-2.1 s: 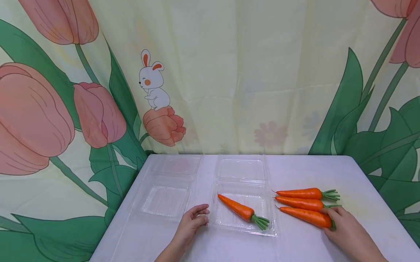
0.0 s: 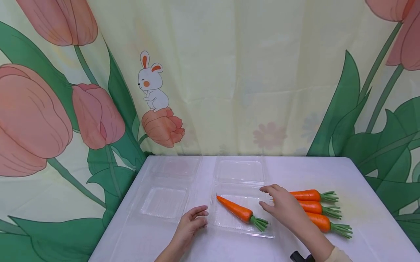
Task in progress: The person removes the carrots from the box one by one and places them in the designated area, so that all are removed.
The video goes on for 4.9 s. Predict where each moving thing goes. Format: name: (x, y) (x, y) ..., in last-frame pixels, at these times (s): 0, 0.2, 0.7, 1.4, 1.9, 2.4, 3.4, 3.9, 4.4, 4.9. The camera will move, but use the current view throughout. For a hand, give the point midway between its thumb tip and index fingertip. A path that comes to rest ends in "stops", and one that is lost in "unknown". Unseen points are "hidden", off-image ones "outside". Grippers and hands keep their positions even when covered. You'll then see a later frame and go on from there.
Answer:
orange carrot with green top: (239, 211) (239, 211) (239, 211) (239, 210) (238, 209) (239, 205) (250, 204) (264, 205) (278, 209) (300, 215)
right hand: (263, 200) (256, 203) (248, 212) (247, 217) (247, 216) (246, 213) (258, 211) (273, 213) (289, 216) (311, 222)

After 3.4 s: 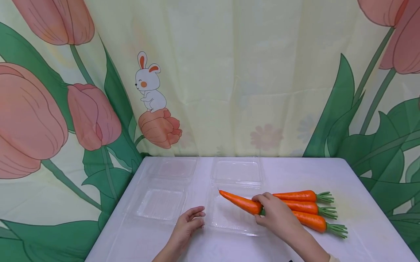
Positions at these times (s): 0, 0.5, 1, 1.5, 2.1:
orange carrot with green top: (247, 205) (261, 206) (275, 210) (297, 216) (306, 224)
right hand: (256, 212) (270, 213) (286, 216) (308, 222) (318, 235)

